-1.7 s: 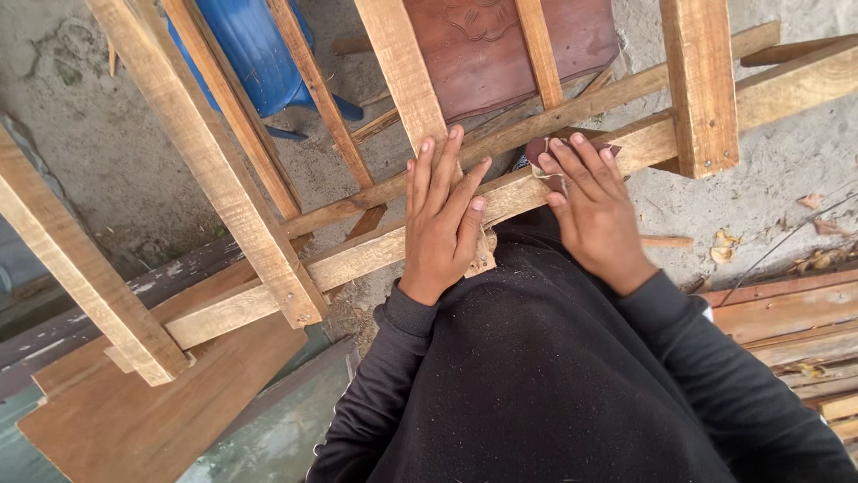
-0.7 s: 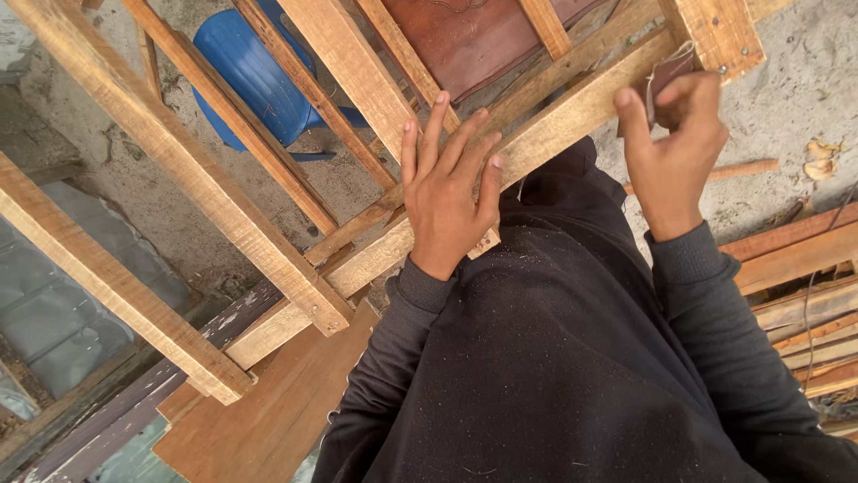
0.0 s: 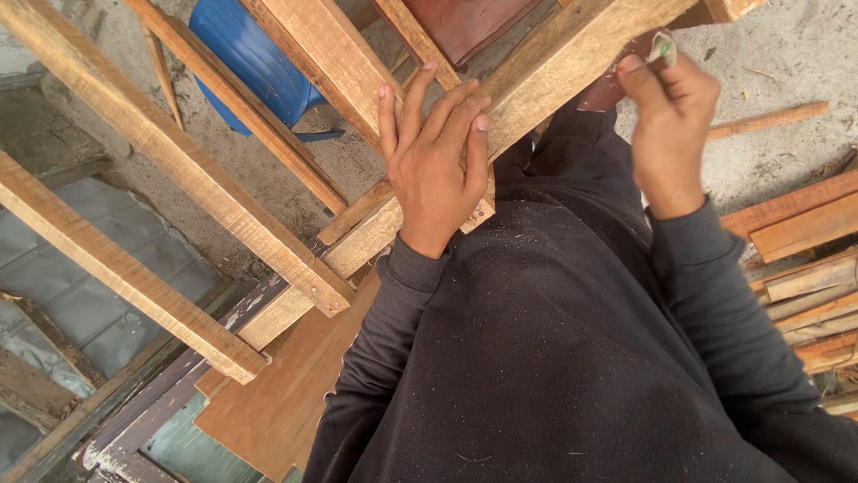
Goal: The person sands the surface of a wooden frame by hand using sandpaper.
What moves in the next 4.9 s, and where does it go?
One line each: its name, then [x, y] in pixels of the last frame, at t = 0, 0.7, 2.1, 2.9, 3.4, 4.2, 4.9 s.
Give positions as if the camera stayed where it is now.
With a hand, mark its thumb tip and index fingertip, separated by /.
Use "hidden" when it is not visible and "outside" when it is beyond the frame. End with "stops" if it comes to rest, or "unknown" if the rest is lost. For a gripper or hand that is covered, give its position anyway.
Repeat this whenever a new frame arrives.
folded reddish-brown sandpaper: [630, 70] [551, 119] [567, 106] [560, 110] [540, 123] [613, 107] [576, 103]
left hand: [476, 116]/[487, 104] [488, 99]/[494, 86] [503, 156]/[484, 114] [466, 208]/[447, 170] [467, 220]/[444, 173] [521, 165]/[491, 117] [477, 185]/[418, 163]
right hand: [625, 70]/[612, 84] [553, 123]/[556, 133] [583, 102]/[586, 94] [572, 105]/[555, 92] [570, 133]/[550, 118] [634, 109]/[619, 77] [605, 107]/[560, 82]

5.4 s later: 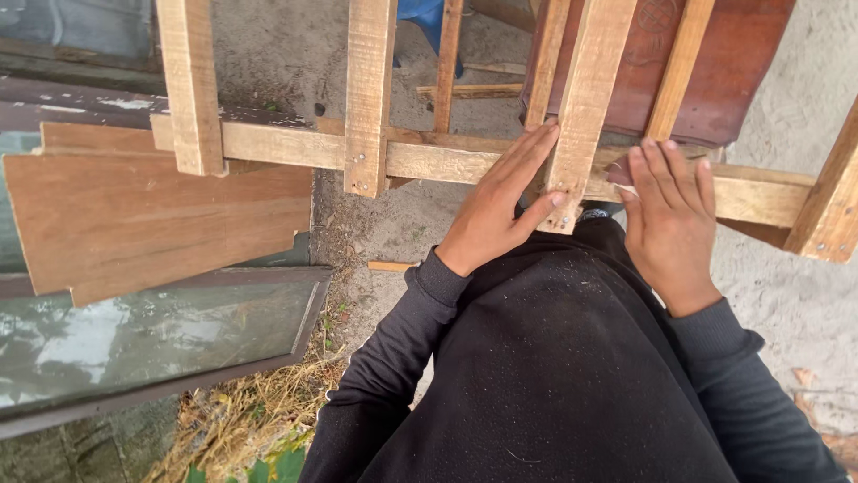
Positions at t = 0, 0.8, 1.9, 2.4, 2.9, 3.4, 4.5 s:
folded reddish-brown sandpaper: [623, 173] [597, 166] [614, 155] [623, 122] [614, 92] [607, 114] [631, 50]
left hand: [565, 198]/[557, 125] [534, 161]/[546, 145] [543, 165]/[550, 147] [551, 160]/[556, 141] [566, 163]/[556, 105] [584, 148]/[573, 87] [571, 145]/[574, 118]
right hand: [627, 190]/[632, 161] [583, 182]/[582, 157] [604, 178]/[592, 152] [610, 144]/[613, 118] [594, 106]/[607, 92] [600, 121]/[613, 97] [633, 78]/[640, 71]

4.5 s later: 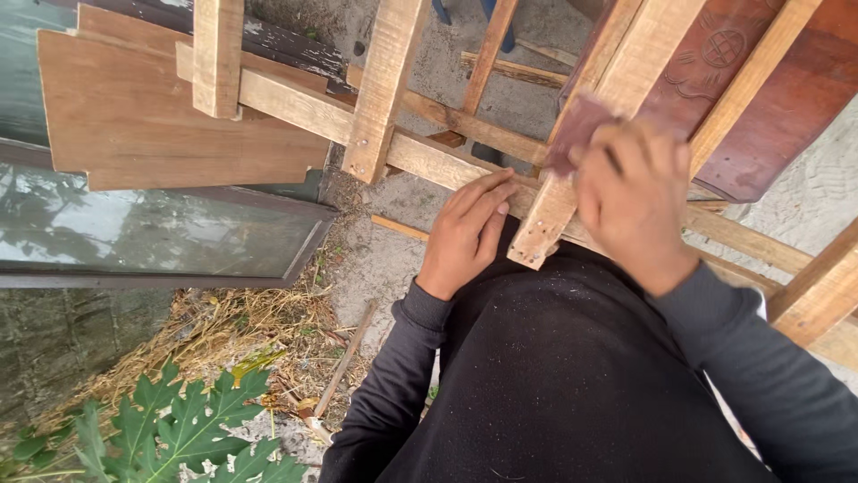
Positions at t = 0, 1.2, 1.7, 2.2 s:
folded reddish-brown sandpaper: [579, 134] [502, 176] [501, 185] [490, 167]
left hand: [504, 205]/[514, 180] [409, 122]/[427, 108] [408, 117]/[425, 101] [451, 176]/[465, 134]
right hand: [576, 161]/[582, 157] [521, 184]/[518, 190] [512, 202]/[517, 201] [512, 182]/[513, 191]

